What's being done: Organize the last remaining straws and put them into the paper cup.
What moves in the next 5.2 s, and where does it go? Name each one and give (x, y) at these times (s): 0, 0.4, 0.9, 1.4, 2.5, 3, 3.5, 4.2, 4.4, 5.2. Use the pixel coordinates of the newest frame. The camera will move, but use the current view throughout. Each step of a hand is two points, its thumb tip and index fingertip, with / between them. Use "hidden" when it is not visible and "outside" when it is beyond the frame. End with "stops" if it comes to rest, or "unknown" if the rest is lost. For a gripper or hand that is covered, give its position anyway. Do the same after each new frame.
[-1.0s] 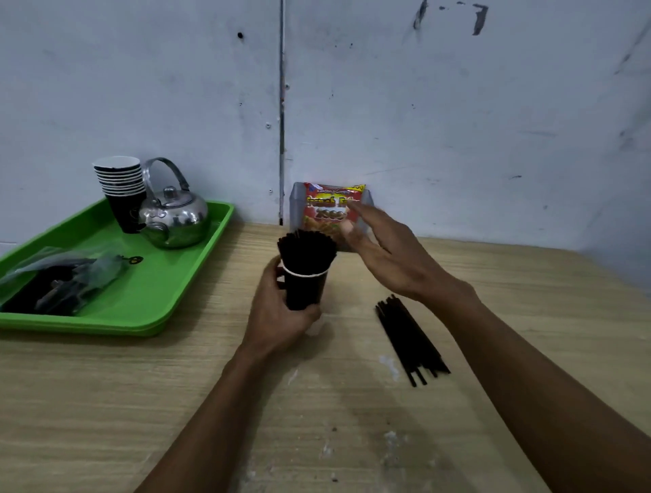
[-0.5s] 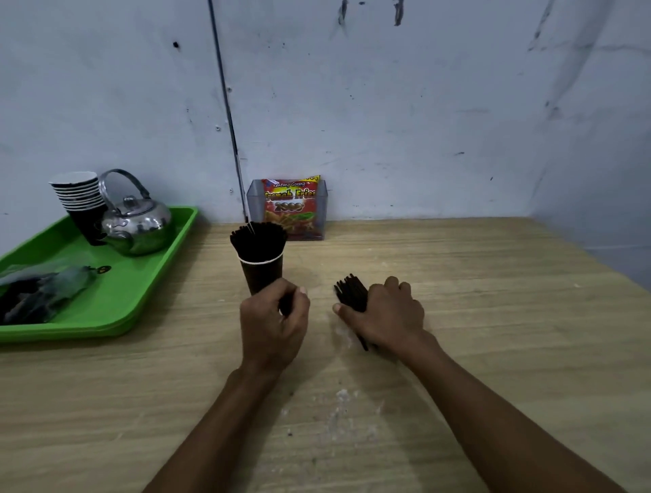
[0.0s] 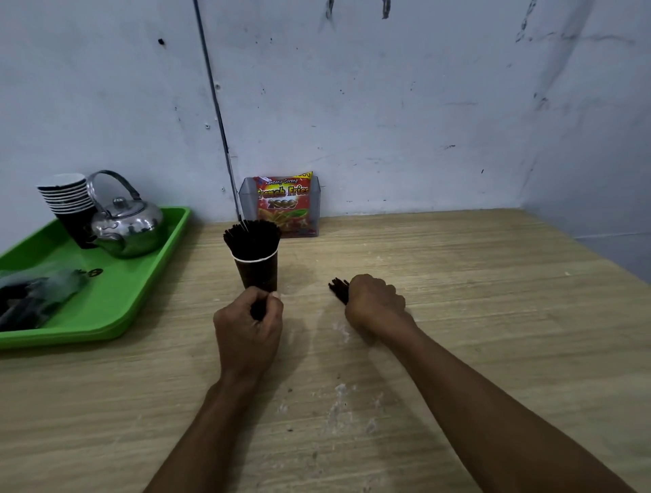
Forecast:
bundle of black straws: (356, 300) (353, 302) (355, 305) (355, 308) (377, 278) (365, 275) (367, 279) (346, 256) (304, 188) (236, 203)
left hand: (274, 293)/(278, 305) (272, 293)/(276, 308) (264, 289)/(268, 303) (265, 290)/(269, 304) (267, 292)/(270, 305) (309, 278)/(319, 243) (346, 281)/(377, 231) (239, 288)/(215, 255) (278, 293)/(232, 242) (275, 274)/(251, 262)
right hand: (357, 309)/(357, 296) (352, 309)/(351, 302) (354, 321)/(355, 304) (352, 323)/(349, 299) (356, 248)/(363, 278) (339, 265)/(355, 295) (346, 272)/(353, 297) (324, 236)/(322, 272) (280, 164)/(278, 193) (211, 212)/(221, 218)

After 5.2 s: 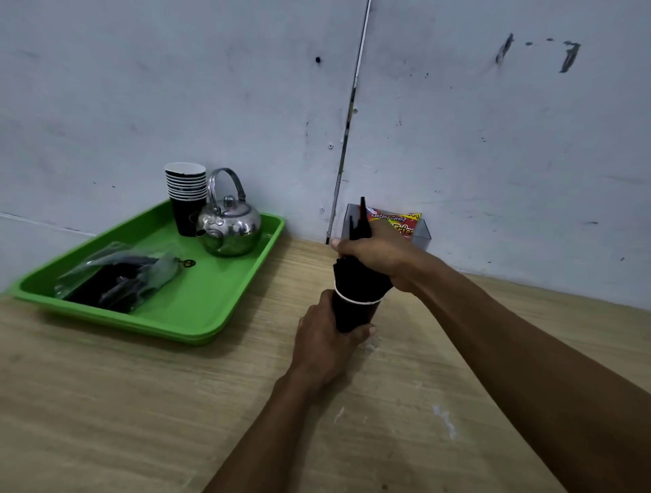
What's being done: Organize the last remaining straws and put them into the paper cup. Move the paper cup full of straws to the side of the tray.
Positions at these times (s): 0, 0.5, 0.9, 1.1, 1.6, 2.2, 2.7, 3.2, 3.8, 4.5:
black paper cup full of straws: (355, 307) (355, 308) (355, 308) (355, 307) (353, 311) (355, 307) (355, 308) (354, 307) (356, 311) (315, 266)
bundle of black straws: (361, 238) (373, 251) (368, 258) (371, 257) hidden hidden hidden hidden hidden hidden
left hand: (380, 326)/(349, 300) (379, 325)/(350, 297) (379, 325)/(349, 296) (379, 325)/(350, 298) (380, 324)/(350, 295) (379, 325)/(348, 299) (377, 326)/(350, 302) (376, 326)/(348, 298) (382, 359)/(324, 296) (329, 287)/(293, 268)
right hand: (330, 240)/(336, 248) (380, 186)/(355, 253) (368, 222)/(351, 229) (375, 184)/(352, 212) (314, 252)/(339, 267) (301, 195)/(303, 201) (336, 197)/(333, 219) (334, 228)/(329, 245) (428, 274)/(412, 273) (387, 353)/(387, 330)

